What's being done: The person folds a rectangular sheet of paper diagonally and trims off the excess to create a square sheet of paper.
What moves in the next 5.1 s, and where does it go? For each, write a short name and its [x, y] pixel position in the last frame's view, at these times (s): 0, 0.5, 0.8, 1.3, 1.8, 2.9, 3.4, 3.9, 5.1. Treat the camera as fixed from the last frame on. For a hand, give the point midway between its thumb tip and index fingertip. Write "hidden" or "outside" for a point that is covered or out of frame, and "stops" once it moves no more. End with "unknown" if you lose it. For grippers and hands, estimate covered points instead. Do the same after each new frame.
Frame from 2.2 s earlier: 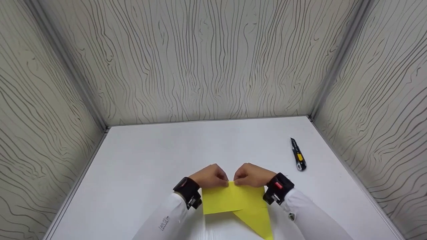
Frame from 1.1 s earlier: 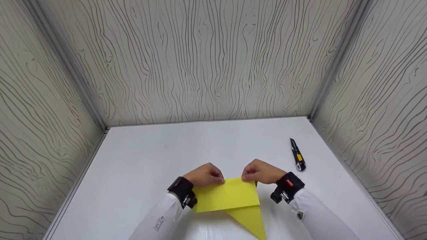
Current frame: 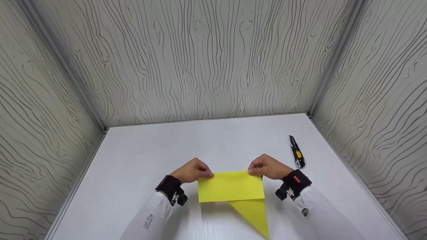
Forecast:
yellow paper sheet: [232, 188] [232, 195] [232, 191] [226, 187] [225, 186] [232, 177] [232, 172] [234, 173] [236, 172]
left hand: [218, 183] [220, 186] [217, 182] [209, 178] [207, 175] [225, 178] [235, 201] [231, 205] [232, 206]
right hand: [253, 180] [246, 189] [247, 186] [249, 184] [250, 183] [252, 179] [256, 182] [261, 192] [300, 159]

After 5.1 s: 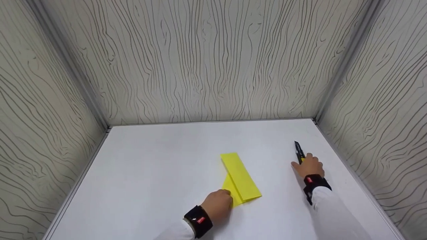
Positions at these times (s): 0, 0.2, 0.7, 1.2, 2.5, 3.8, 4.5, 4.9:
yellow paper sheet: [239, 177] [239, 177] [239, 177] [239, 177] [237, 177] [225, 175] stops
black and yellow utility knife: [302, 157] [301, 157] [301, 156] [297, 155] [267, 182] [264, 199] [267, 197] [267, 195]
left hand: [234, 212] [234, 211] [235, 210] [234, 211] [232, 211] [233, 195] [236, 205] [237, 206]
right hand: [305, 166] [305, 167] [305, 167] [303, 167] [271, 191] [269, 209] [271, 207] [271, 205]

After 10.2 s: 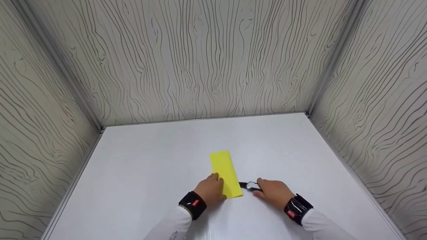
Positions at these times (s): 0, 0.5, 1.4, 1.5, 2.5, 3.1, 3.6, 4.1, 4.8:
yellow paper sheet: [225, 174] [225, 174] [225, 174] [225, 174] [225, 174] [225, 174] [225, 174] [225, 184] [224, 188]
black and yellow utility knife: [256, 187] [255, 185] [255, 183] [255, 182] [253, 180] [252, 179] [252, 178] [253, 188] [253, 192]
left hand: [228, 194] [229, 194] [228, 194] [228, 194] [229, 194] [228, 195] [229, 195] [227, 205] [230, 201]
right hand: [262, 197] [262, 195] [261, 192] [261, 192] [259, 190] [258, 187] [257, 188] [258, 196] [257, 201]

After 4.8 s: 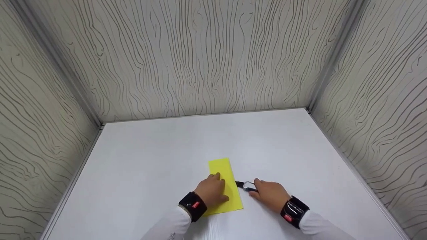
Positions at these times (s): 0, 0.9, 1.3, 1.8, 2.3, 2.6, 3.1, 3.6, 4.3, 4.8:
black and yellow utility knife: [253, 188] [252, 185] [251, 183] [251, 182] [251, 180] [251, 180] [252, 178] [252, 177] [250, 174] [250, 173]
right hand: [257, 196] [258, 193] [257, 191] [257, 190] [257, 189] [258, 189] [257, 188] [258, 186] [256, 183] [255, 181]

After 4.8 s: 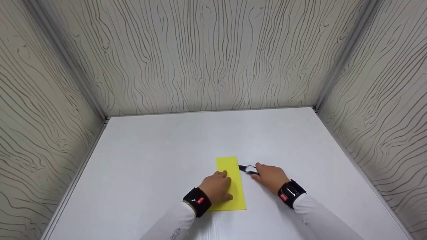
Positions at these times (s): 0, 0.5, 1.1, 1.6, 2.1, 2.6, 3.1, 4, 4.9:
black and yellow utility knife: [255, 171] [255, 170] [253, 168] [253, 166] [254, 166] [255, 164] [264, 158] [297, 151] [303, 158]
right hand: [260, 179] [260, 179] [259, 176] [259, 175] [259, 175] [260, 173] [270, 167] [300, 161] [310, 162]

